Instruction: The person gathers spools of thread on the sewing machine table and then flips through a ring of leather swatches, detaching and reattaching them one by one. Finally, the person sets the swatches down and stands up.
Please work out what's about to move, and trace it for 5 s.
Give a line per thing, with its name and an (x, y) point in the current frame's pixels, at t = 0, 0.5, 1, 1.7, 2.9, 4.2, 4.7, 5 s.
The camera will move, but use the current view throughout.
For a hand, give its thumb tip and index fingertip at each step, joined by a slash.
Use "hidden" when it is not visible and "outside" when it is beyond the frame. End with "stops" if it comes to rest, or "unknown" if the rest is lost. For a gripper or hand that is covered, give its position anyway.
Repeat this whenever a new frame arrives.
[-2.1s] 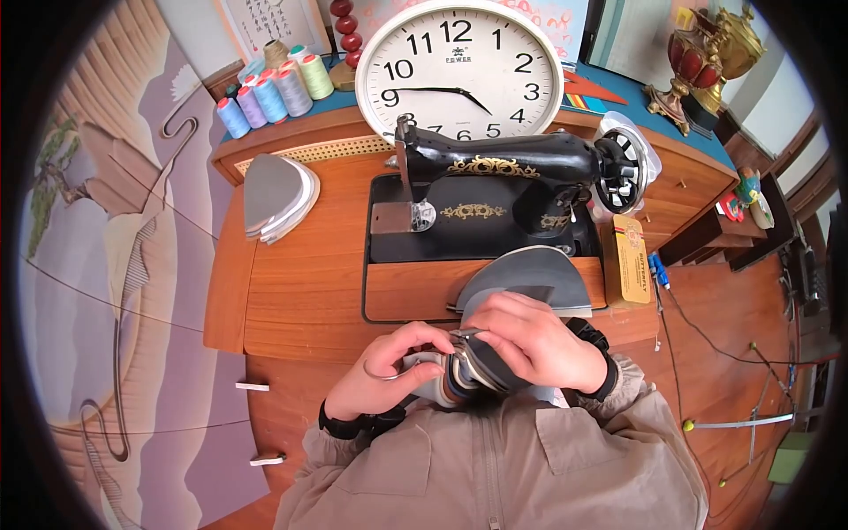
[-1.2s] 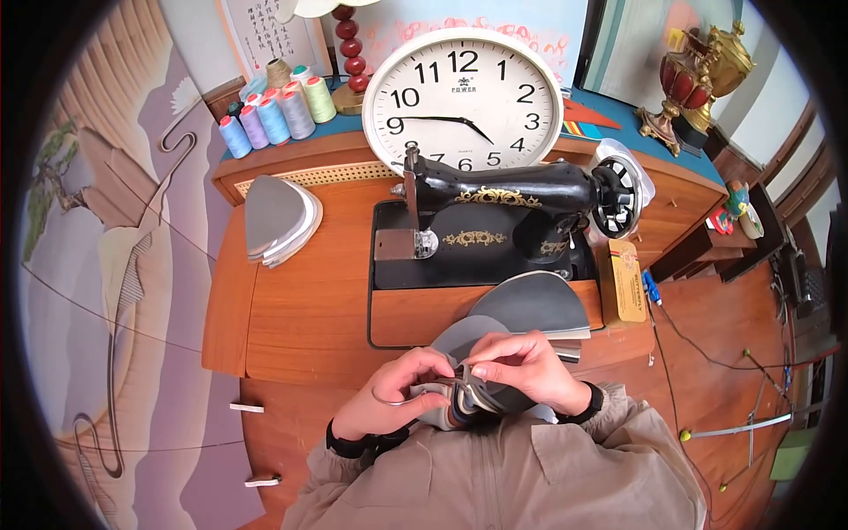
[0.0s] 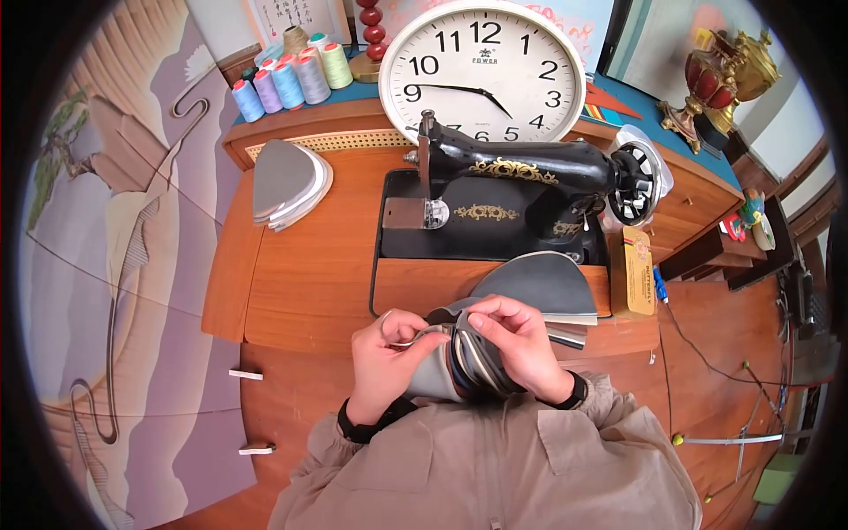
ring of leather swatches: (457, 360) (455, 357) (438, 360) (438, 364) (442, 347) (445, 333) (445, 338) (456, 331)
left hand: (443, 335)/(424, 333) (419, 336)/(426, 325) (398, 337)/(404, 331) (375, 331)/(393, 344) (382, 284)/(410, 285) (376, 282)/(389, 299) (393, 309)/(406, 282) (435, 331)/(409, 284)
right hand: (476, 318)/(468, 313) (477, 315)/(467, 309) (457, 346)/(451, 318) (452, 348)/(448, 320) (444, 348)/(447, 303) (439, 359)/(454, 317) (448, 340)/(450, 298) (446, 338)/(442, 302)

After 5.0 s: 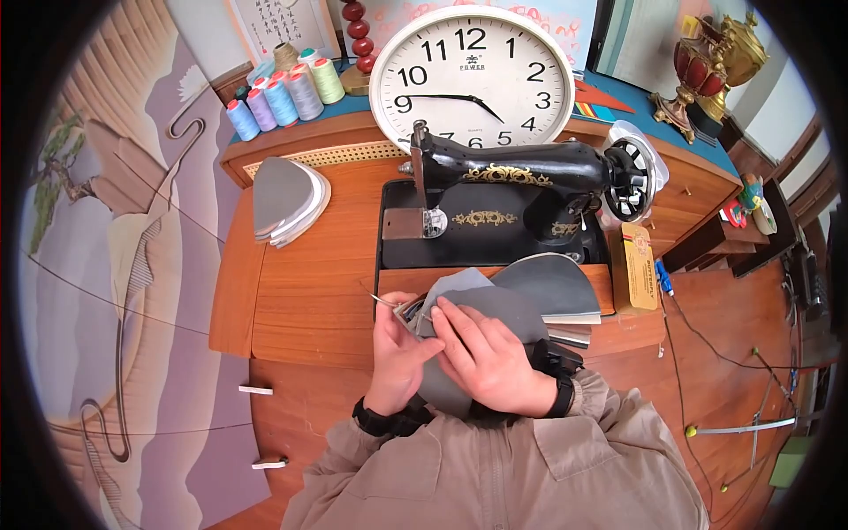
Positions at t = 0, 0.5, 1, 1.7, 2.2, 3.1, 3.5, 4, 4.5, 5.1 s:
ring of leather swatches: (457, 338) (442, 343) (426, 353) (446, 347) (451, 356) (452, 355) (460, 358) (448, 356) (430, 354) (472, 355)
dark gray leather swatch: (549, 282) (549, 282) (549, 282) (542, 285) (460, 328) (461, 316) (489, 323) (452, 329) (412, 342) (490, 346)
cream leather swatch: hidden hidden hidden hidden (553, 289) (553, 289) (553, 289) (553, 289) (532, 282) (502, 307)
left hand: (436, 339)/(409, 294) (388, 334)/(370, 307) (384, 334)/(358, 307) (418, 320)/(390, 295) (449, 324)/(405, 300) (453, 324)/(408, 301) (460, 335)/(416, 303) (443, 335)/(401, 310) (395, 336)/(362, 315) (455, 333)/(413, 314)
right hand: (448, 346)/(442, 310) (502, 311)/(498, 287) (495, 321)/(492, 303) (501, 288)/(498, 282) (462, 299)/(456, 286) (467, 325)/(455, 299) (460, 318)/(457, 305) (451, 335)/(446, 315) (510, 314)/(505, 294) (514, 301)/(501, 278)

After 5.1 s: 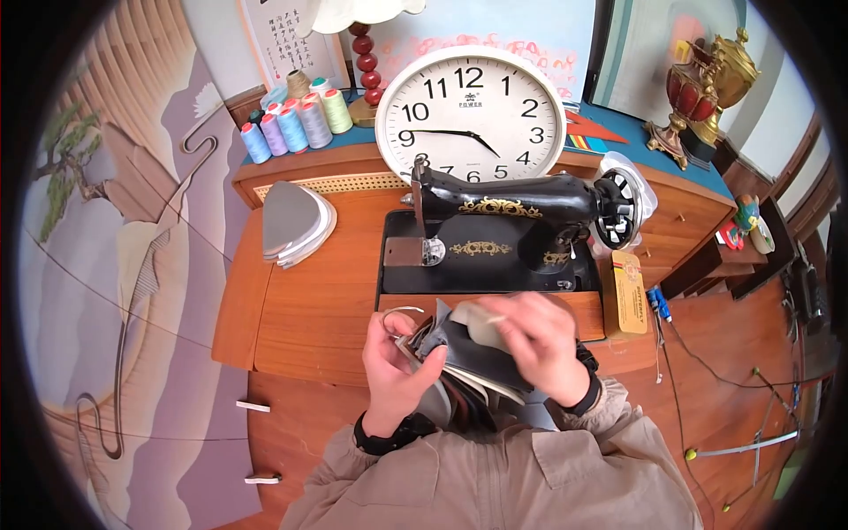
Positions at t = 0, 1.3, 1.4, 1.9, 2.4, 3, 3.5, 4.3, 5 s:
ring of leather swatches: (461, 371) (448, 379) (448, 379) (452, 381) (455, 371) (449, 374) (453, 376) (446, 372) (423, 360)
cream leather swatch: (485, 325) (432, 319) (434, 318) (450, 319) (448, 310) (438, 318) (448, 317) (455, 313) (419, 323)
left hand: (445, 351)/(407, 332) (449, 355)/(400, 340) (450, 358)/(401, 340) (451, 361)/(413, 337) (447, 354)/(400, 345) (453, 350)/(414, 334) (452, 358)/(416, 334) (397, 329)/(401, 336) (439, 346)/(409, 292)
right hand: (500, 322)/(488, 301) (458, 352)/(450, 337) (463, 358)/(453, 341) (468, 362)/(449, 344) (467, 314)/(457, 304) (465, 342)/(453, 328) (460, 351)/(461, 337) (461, 338)/(460, 330) (432, 328)/(431, 319)

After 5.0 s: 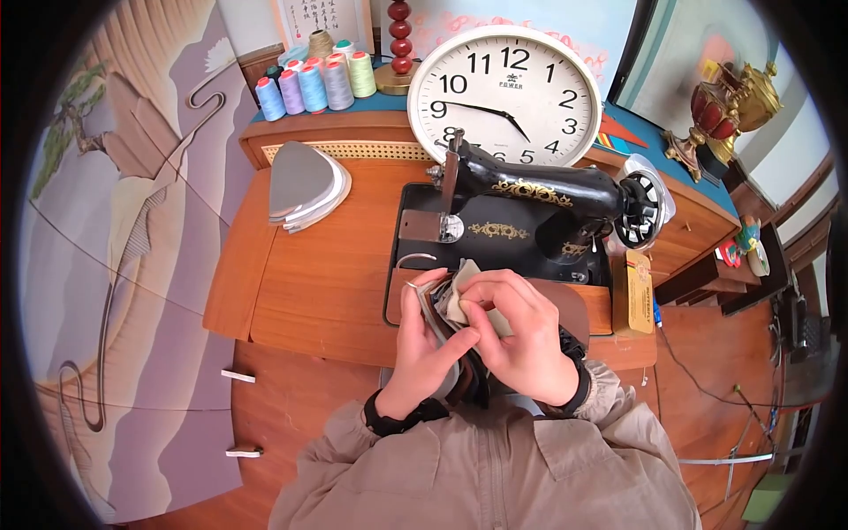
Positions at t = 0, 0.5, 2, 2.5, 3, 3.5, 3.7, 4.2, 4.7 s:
ring of leather swatches: (457, 342) (455, 334) (455, 340) (464, 342) (486, 344) (471, 353) (468, 355) (465, 351) (474, 349)
cream leather swatch: (474, 302) (468, 308) (462, 320) (474, 322) (485, 306) hidden hidden hidden hidden
brown leather swatch: (563, 305) (563, 305) (543, 305) (544, 266) (521, 299) (500, 287) (487, 287) (483, 288) (503, 298)
left hand: (475, 328)/(443, 268) (445, 301)/(438, 272) (390, 303)/(376, 289) (422, 305)/(391, 297) (469, 303)/(434, 295) (466, 313)/(429, 296) (465, 312)/(428, 296) (452, 314)/(420, 301) (463, 318)/(429, 306)
right hand: (471, 308)/(474, 298) (456, 339)/(459, 297) (525, 326)/(525, 309) (556, 289)/(557, 283) (513, 317)/(508, 288) (493, 330)/(481, 297) (492, 333)/(469, 298) (494, 334)/(477, 301) (482, 316)/(489, 304)

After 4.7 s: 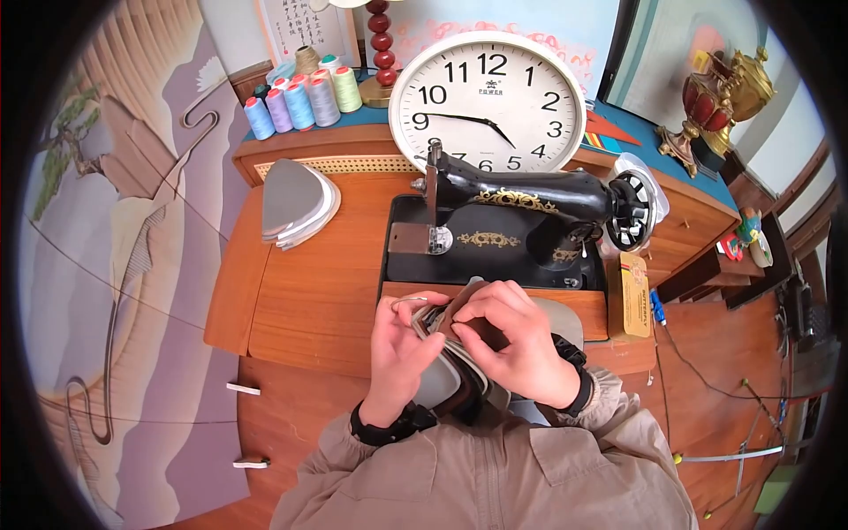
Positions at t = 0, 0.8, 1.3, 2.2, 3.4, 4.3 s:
ring of leather swatches: (453, 363) (449, 350) (437, 354) (446, 357) (440, 358) (438, 361)
brown leather swatch: (472, 315) (466, 318) (442, 334) (452, 338) (431, 313) hidden
taupe leather swatch: (559, 321) (559, 321) (559, 321) (548, 325) (458, 314) (445, 301)
left hand: (442, 333)/(408, 322) (432, 327)/(395, 318) (387, 328)/(356, 320) (403, 333)/(361, 327) (424, 329)/(381, 319) (429, 332)/(386, 321)
right hand: (460, 330)/(465, 319) (458, 366)/(448, 322) (504, 338)/(501, 322) (501, 327)/(502, 319) (466, 340)/(459, 322) (451, 335)/(442, 310)

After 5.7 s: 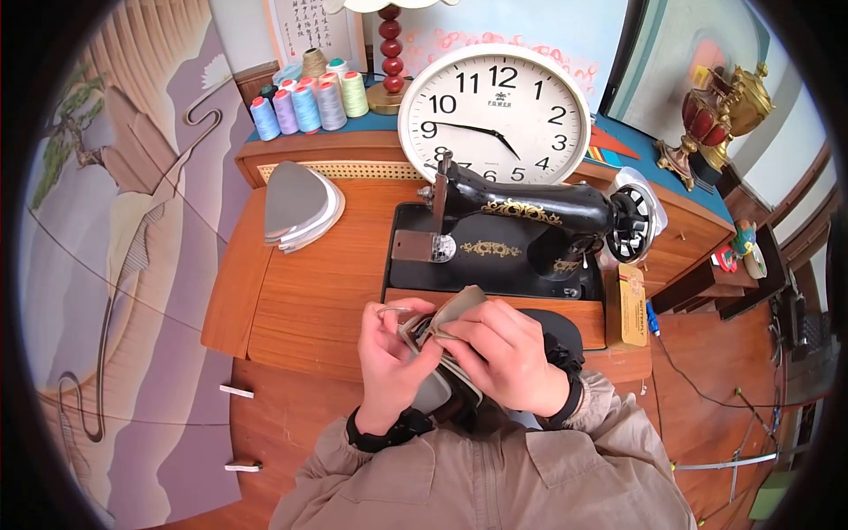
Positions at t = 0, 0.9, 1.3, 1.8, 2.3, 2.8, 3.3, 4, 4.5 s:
ring of leather swatches: (445, 368) (462, 371) (461, 370) (456, 371) (454, 367) (460, 366) (461, 359) (460, 361) (448, 361)
taupe leather swatch: (462, 310) (477, 306) (474, 305) (469, 309) (459, 306) (469, 306) (477, 309) (485, 318) (465, 317)
right hand: (448, 344)/(452, 328) (469, 337)/(471, 325) (475, 347)/(467, 326) (465, 337)/(465, 325) (468, 321)/(463, 315) (477, 338)/(474, 326) (468, 353)/(472, 331) (468, 359)/(468, 338) (466, 386)/(450, 338)

